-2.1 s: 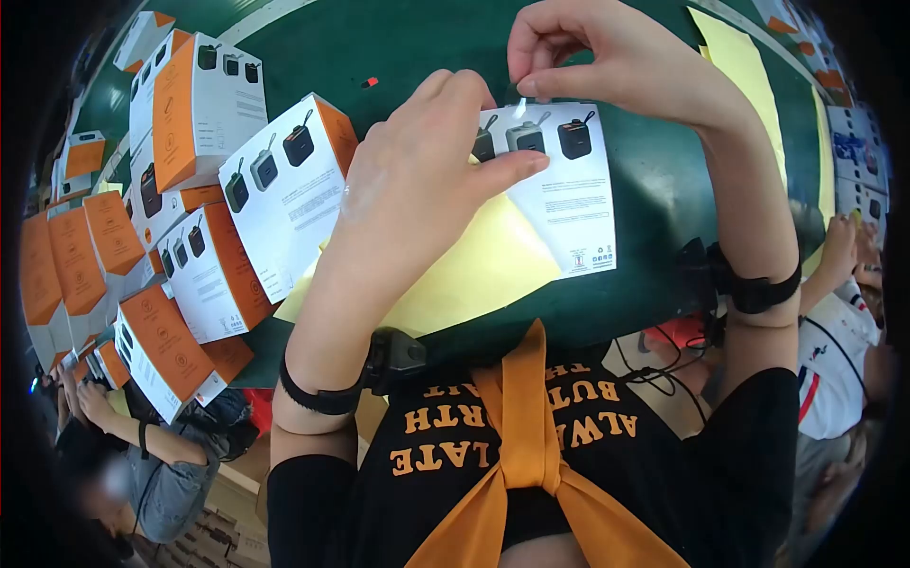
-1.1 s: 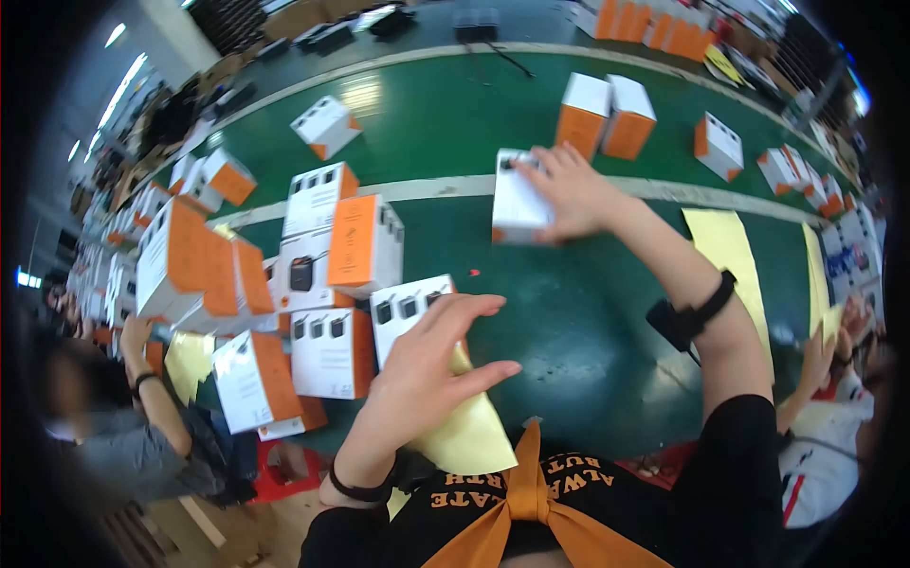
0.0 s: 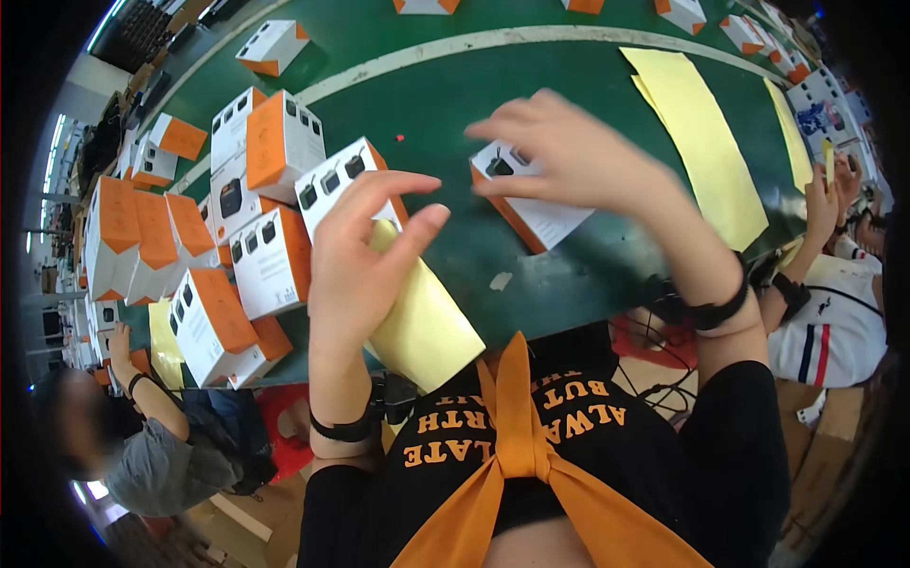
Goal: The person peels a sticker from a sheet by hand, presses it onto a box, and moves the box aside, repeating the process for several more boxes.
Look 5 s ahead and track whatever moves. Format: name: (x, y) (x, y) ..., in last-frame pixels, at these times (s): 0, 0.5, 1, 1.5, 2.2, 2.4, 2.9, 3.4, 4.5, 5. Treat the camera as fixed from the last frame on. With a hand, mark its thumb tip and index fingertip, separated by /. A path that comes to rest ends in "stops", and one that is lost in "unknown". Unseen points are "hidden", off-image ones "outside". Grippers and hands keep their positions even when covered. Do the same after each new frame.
yellow sticker sheet: (422, 324) (520, 252) (523, 274) (500, 240) (503, 226) (503, 227) (496, 210) (487, 249) (391, 248) (363, 272)
white and orange speaker box: (533, 196) (531, 172) (531, 172) (531, 172) (531, 172) (531, 172) (531, 172) (522, 196) (503, 203) outside
white and orange speaker box: hidden hidden hidden hidden hidden hidden hidden hidden outside (329, 13)
clear round sticker: hidden hidden hidden hidden hidden hidden (560, 217) (515, 128) hidden hidden
left hand: (444, 219)/(431, 190) (498, 169)/(490, 157) (513, 228)/(477, 224) (473, 185)/(474, 199) (482, 166)/(485, 183) (482, 162)/(485, 179) (452, 139)/(461, 143) (502, 176)/(484, 157) (390, 192)/(364, 112) (322, 190)/(315, 154)
right hand: (503, 196)/(484, 134) (549, 243)/(548, 186) (547, 244)/(547, 212) (521, 229)/(521, 196) (536, 203)/(532, 174) (534, 194)/(527, 160) (584, 199)/(576, 191) (517, 127)/(505, 103) (536, 239)/(482, 142) (326, 34)/(335, 1)

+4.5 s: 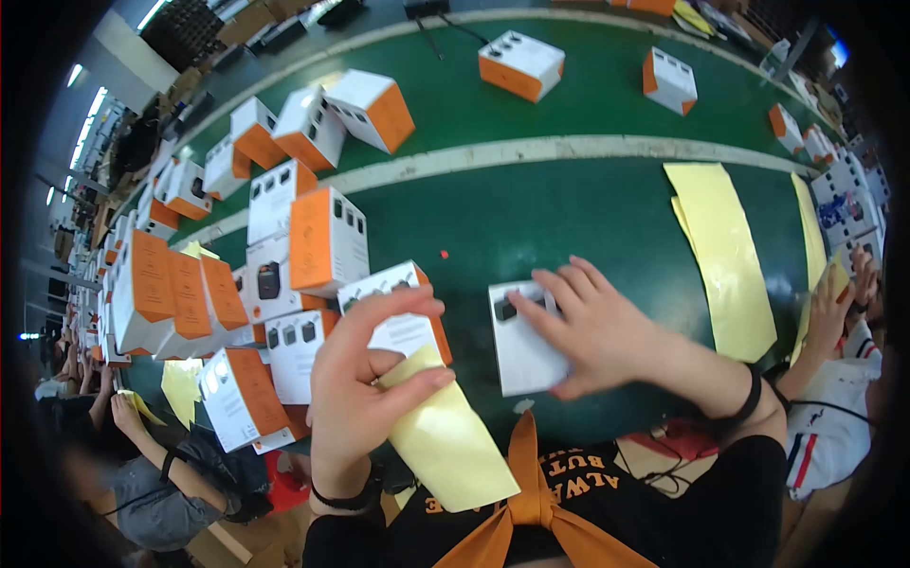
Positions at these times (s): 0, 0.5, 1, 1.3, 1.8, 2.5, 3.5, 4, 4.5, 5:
yellow sticker sheet: (448, 433) (413, 423) (521, 387) (568, 410) (562, 429) (561, 456) (512, 388) (515, 386) (519, 391) (438, 389)
white and orange speaker box: (532, 337) (490, 74) (490, 74) (490, 74) hidden hidden hidden hidden hidden hidden
white and orange speaker box: (370, 109) (381, 103) (420, 153) (460, 208) (567, 366) (567, 366) (557, 321) (563, 326) (571, 328) (486, 124)
clear round sticker: hidden hidden hidden hidden hidden hidden (582, 270) (566, 283) hidden hidden
left hand: (447, 378)/(427, 298) (377, 344)/(372, 311) (441, 294)/(434, 285) (516, 330)/(490, 305) (543, 418)/(548, 396) (551, 432)/(546, 420) (531, 307)/(533, 262) (538, 321)/(535, 276) (542, 323)/(537, 275) (404, 316)/(388, 261)
right hand: (557, 384)/(523, 296) (375, 123)/(387, 83) (563, 282)/(552, 266) (608, 411)/(640, 286) (590, 409)/(599, 368) (607, 416)/(603, 407) (594, 269)/(595, 252) (571, 272)/(572, 270) (565, 301)/(572, 274) (522, 147)/(483, 94)

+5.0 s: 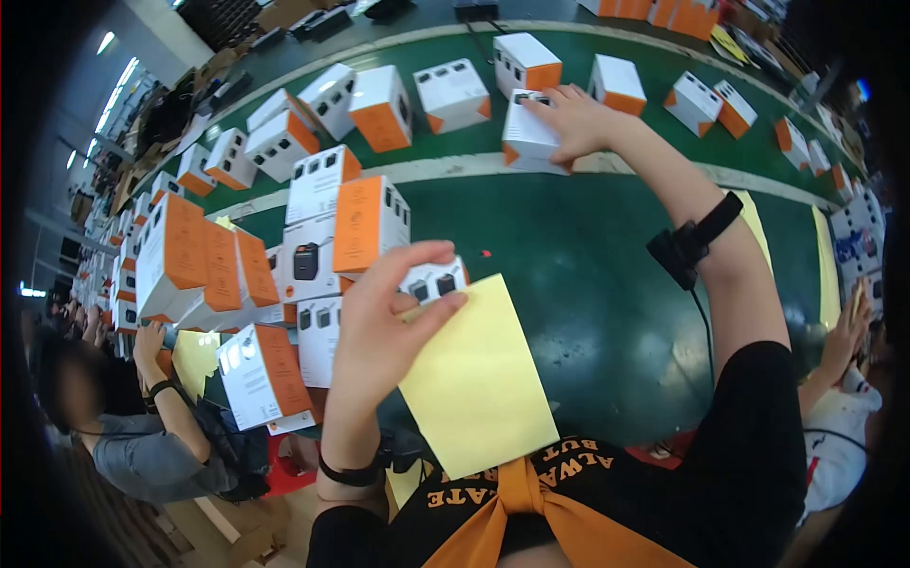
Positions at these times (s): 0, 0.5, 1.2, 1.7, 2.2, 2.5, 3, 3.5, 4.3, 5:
yellow sticker sheet: (476, 376) (453, 378) (508, 426) (505, 410) (502, 411) (505, 423) (580, 446) (601, 430) (578, 392) (526, 409)
white and orange speaker box: (537, 132) (526, 105) (562, 128) (578, 91) (578, 91) hidden hidden hidden hidden hidden
white and orange speaker box: (381, 108) (395, 108) (579, 307) (579, 298) (574, 295) (570, 300) (610, 368) (610, 368) (610, 368) (594, 362)
white and orange speaker box: (526, 64) (526, 64) (526, 64) (603, 41) (630, 65) hidden hidden hidden hidden hidden
left hand: (450, 304)/(441, 250) (421, 319)/(417, 291) (549, 371)/(570, 301) (539, 369)/(570, 300) (532, 358)/(564, 299) (517, 368)/(526, 333) (583, 387)/(584, 326) (592, 408)/(588, 380) (570, 353)/(577, 347) (579, 346)/(561, 318)
right hand: (563, 158)/(530, 103) (379, 96)/(406, 65) (550, 140)/(546, 106) (567, 55)/(568, 34) (601, 56)/(600, 33) (597, 344)/(576, 263) (600, 433)/(622, 321) (641, 396)/(657, 356) (618, 361)/(625, 362) (601, 305)/(604, 303)

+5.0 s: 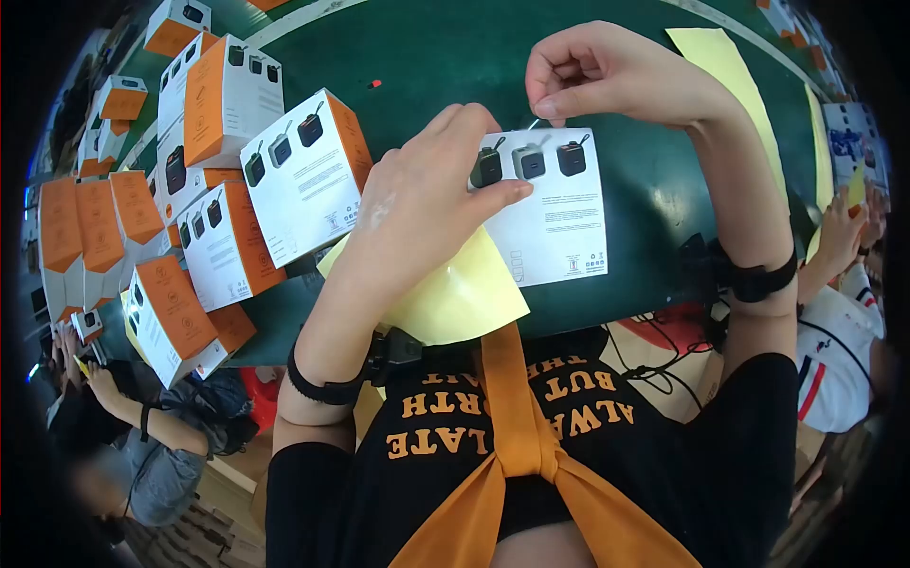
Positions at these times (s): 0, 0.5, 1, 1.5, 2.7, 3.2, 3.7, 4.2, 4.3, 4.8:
yellow sticker sheet: (448, 291) (468, 292) (456, 327) (376, 96) (222, 90) (410, 408) (393, 399) (382, 400) (397, 402) (423, 383)
white and orange speaker box: (540, 206) (561, 203) (589, 208) outside outside stops
white and orange speaker box: hidden hidden hidden hidden (549, 198) (506, 218) (416, 262) stops
white and orange speaker box: hidden hidden hidden hidden (345, 36) (367, 43) stops
left hand: (519, 185)/(483, 144) (530, 189)/(503, 146) (522, 202)/(483, 96) outside (290, 31)/(296, 26) (247, 209)/(242, 108) (323, 342)/(319, 301) (317, 351)/(356, 291) (323, 344)/(371, 285) (351, 298)/(408, 268)
right hand: (544, 117)/(550, 115) (546, 128)/(553, 122) (597, 297)/(569, 142) outside (536, 127)/(517, 116) (534, 324)/(590, 24) (472, 336)/(458, 319) (435, 318)/(362, 344) (451, 308)/(389, 338) (447, 303)/(441, 279)

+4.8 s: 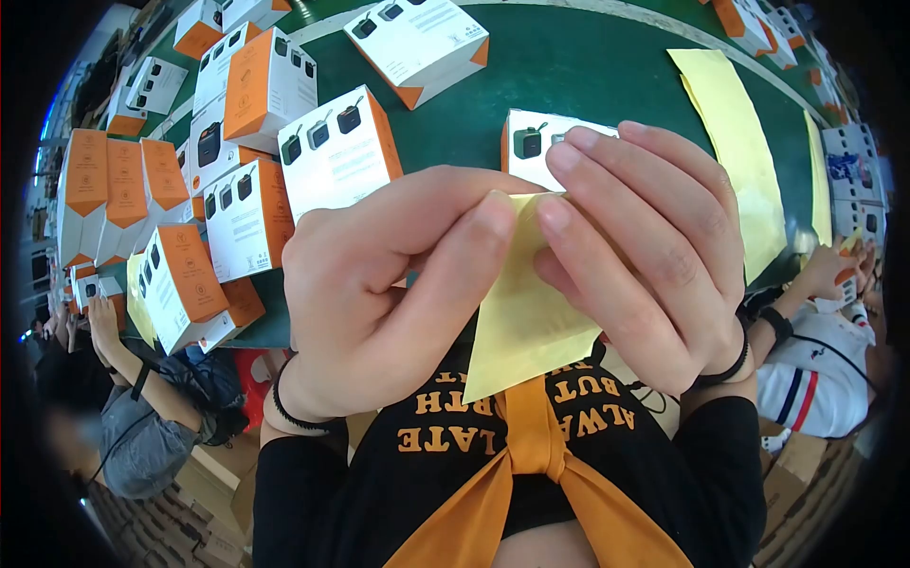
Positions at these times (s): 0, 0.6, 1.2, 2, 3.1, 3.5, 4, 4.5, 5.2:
yellow sticker sheet: (523, 305) (534, 281) (509, 238) (524, 232) (474, 252) (399, 267) (493, 309) (516, 274) (538, 325)
white and orange speaker box: (552, 145) (552, 145) (582, 190) (596, 186) outside hidden hidden hidden hidden
white and orange speaker box: (418, 47) (418, 47) (418, 47) (418, 47) (499, 34) (487, 90) (457, 91) stops
white and orange speaker box: hidden hidden hidden hidden outside outside (611, 212) stops
clear round sticker: hidden (549, 220) (595, 114) (589, 129) hidden hidden hidden hidden hidden
left hand: (477, 216)/(510, 211) (493, 186)/(515, 182) (571, 159)/(552, 130) (580, 159)/(555, 130) (461, 135)/(503, 66) (460, 177)/(502, 121) (473, 97)/(480, 61) (453, 213)/(357, 86) (530, 248)/(531, 234)
right hand: (542, 240)/(562, 201) (579, 216)/(581, 212) (610, 112)/(609, 99) (604, 112)/(603, 87) outside outside (629, 243)/(642, 117) (577, 250)/(634, 62) (599, 248)/(601, 232)

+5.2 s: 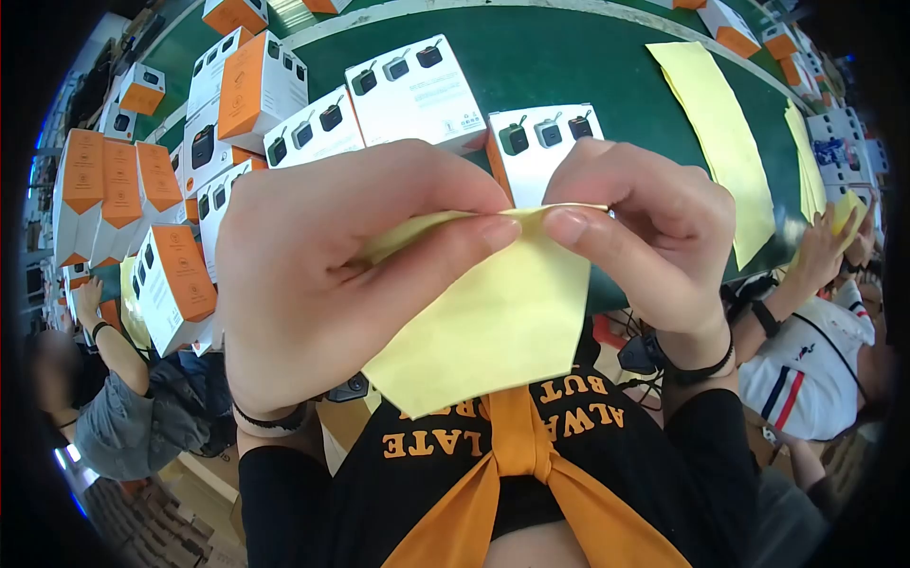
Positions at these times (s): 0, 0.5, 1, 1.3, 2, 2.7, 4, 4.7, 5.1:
yellow sticker sheet: (491, 305) (496, 325) (509, 332) (519, 281) (525, 298) (508, 246) (503, 238) (492, 291) (496, 283)
clear round sticker: hidden hidden hidden hidden (603, 207) (559, 174) (573, 170) hidden hidden
left hand: (478, 232)/(477, 218) (496, 190)/(494, 193) (519, 202)/(518, 199) (520, 214)/(520, 192) (562, 259)/(566, 187) (493, 210)/(506, 144) (488, 163)/(468, 112) (508, 242)/(453, 225) (497, 222)/(453, 209)
right hand: (550, 233)/(552, 217) (568, 237)/(577, 218) (585, 228)/(590, 214) (590, 244)/(606, 224) (614, 217)/(628, 193) (588, 186)/(585, 171) (598, 169)/(594, 107) (543, 236)/(554, 211) (553, 212)/(546, 152)

